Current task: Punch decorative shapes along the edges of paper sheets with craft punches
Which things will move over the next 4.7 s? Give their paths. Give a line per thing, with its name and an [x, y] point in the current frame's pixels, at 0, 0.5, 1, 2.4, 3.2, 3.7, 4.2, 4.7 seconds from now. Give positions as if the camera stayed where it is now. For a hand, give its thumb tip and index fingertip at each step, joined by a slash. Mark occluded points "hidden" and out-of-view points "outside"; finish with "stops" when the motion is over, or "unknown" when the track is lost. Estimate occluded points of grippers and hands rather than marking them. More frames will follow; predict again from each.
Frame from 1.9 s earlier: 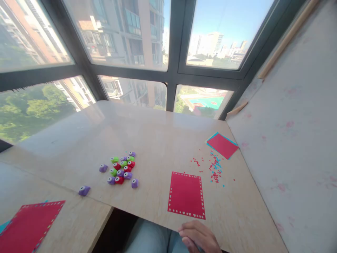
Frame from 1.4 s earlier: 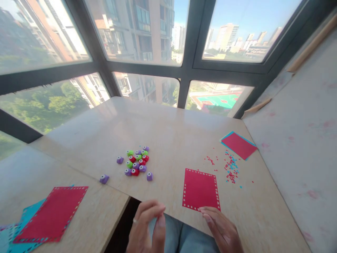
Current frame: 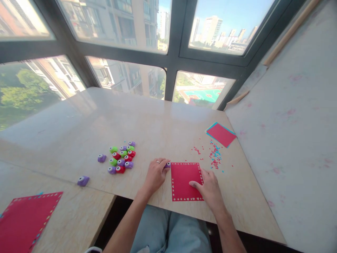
red paper sheet with punched border: [187, 181] [186, 180] [185, 180] [179, 201] [180, 198] [181, 197] [182, 193] [184, 176]
left hand: [166, 168]/[170, 162] [168, 172]/[173, 164] [176, 168]/[175, 165] [172, 174]/[175, 178] [172, 174]/[175, 176] [172, 173]/[175, 175] [172, 172]/[175, 173] [169, 164]/[170, 163]
right hand: [192, 180]/[198, 168] [192, 180]/[196, 169] [191, 180]/[196, 167] [202, 157]/[193, 155] [196, 154]/[188, 152] [212, 148]/[208, 144] [216, 144]/[214, 141] [204, 161]/[193, 158]

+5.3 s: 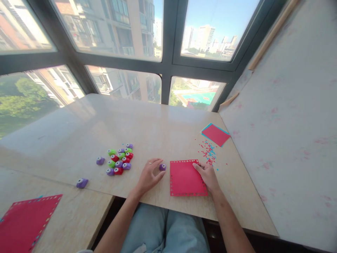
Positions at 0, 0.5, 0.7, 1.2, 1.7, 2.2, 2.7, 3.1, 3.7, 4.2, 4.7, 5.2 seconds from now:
red paper sheet with punched border: [187, 178] [187, 179] [185, 179] [184, 177] [183, 177] [184, 176] [183, 175] stops
purple craft punch: [163, 167] [163, 167] [163, 165] [164, 163] [164, 162] stops
left hand: [163, 170]/[164, 161] [164, 169]/[167, 163] [163, 166]/[167, 163] [162, 164]/[167, 161] stops

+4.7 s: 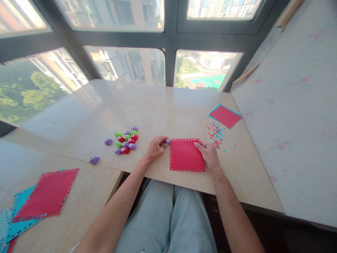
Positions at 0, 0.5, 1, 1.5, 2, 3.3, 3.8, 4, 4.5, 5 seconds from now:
left hand: [166, 145]/[169, 140] [166, 143]/[168, 139] [167, 145]/[170, 141] [169, 145]/[171, 141] [166, 143]/[166, 141] [167, 145]/[168, 141] [166, 142]/[166, 141] [163, 140]/[163, 140] [171, 139]/[162, 147] [172, 141]/[163, 145]

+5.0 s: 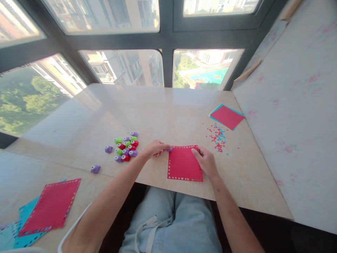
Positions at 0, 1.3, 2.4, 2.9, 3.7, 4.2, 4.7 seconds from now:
purple craft punch: [170, 149] [169, 149] [170, 149] [170, 149] [170, 150] [169, 147] [160, 144]
left hand: [173, 146]/[164, 151] [172, 148]/[167, 148] [172, 149]/[170, 151] [173, 148]/[168, 148] [173, 147]/[167, 147] [172, 148]/[170, 145] [161, 145]/[160, 146]
right hand: [194, 149]/[194, 154] [193, 150]/[195, 156] [192, 151]/[193, 154] [193, 152]/[196, 157] stops

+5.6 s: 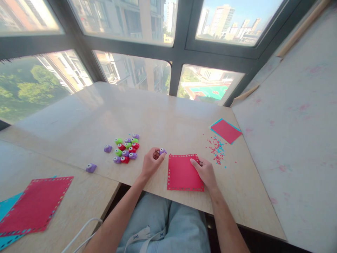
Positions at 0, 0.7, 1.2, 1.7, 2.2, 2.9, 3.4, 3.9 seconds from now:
red paper sheet with punched border: [185, 172] [186, 166] [192, 158] [189, 168] [189, 171] [187, 173] [191, 176] hidden
purple craft punch: [162, 152] [162, 151] [161, 151] [162, 152] [162, 155] [161, 157] [197, 160] [252, 184]
left hand: [165, 153]/[162, 153] [164, 153]/[162, 153] [164, 153]/[161, 152] [164, 154]/[161, 153] [164, 157]/[162, 156] [163, 159]/[161, 157] [197, 165]/[195, 161] [250, 187]/[248, 185]
right hand: [192, 159]/[195, 165] [196, 157]/[197, 162] [205, 154]/[205, 158] [200, 160]/[198, 163] [200, 162]/[199, 169] [198, 163]/[197, 169] [198, 162]/[196, 167] unknown

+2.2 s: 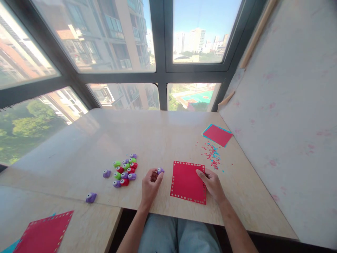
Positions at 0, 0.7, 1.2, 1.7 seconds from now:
purple craft punch: [160, 171] [160, 173] [192, 170] [250, 184]
left hand: [162, 173]/[160, 172] [161, 174]/[160, 173] [193, 175]/[191, 171] [249, 187]/[247, 186]

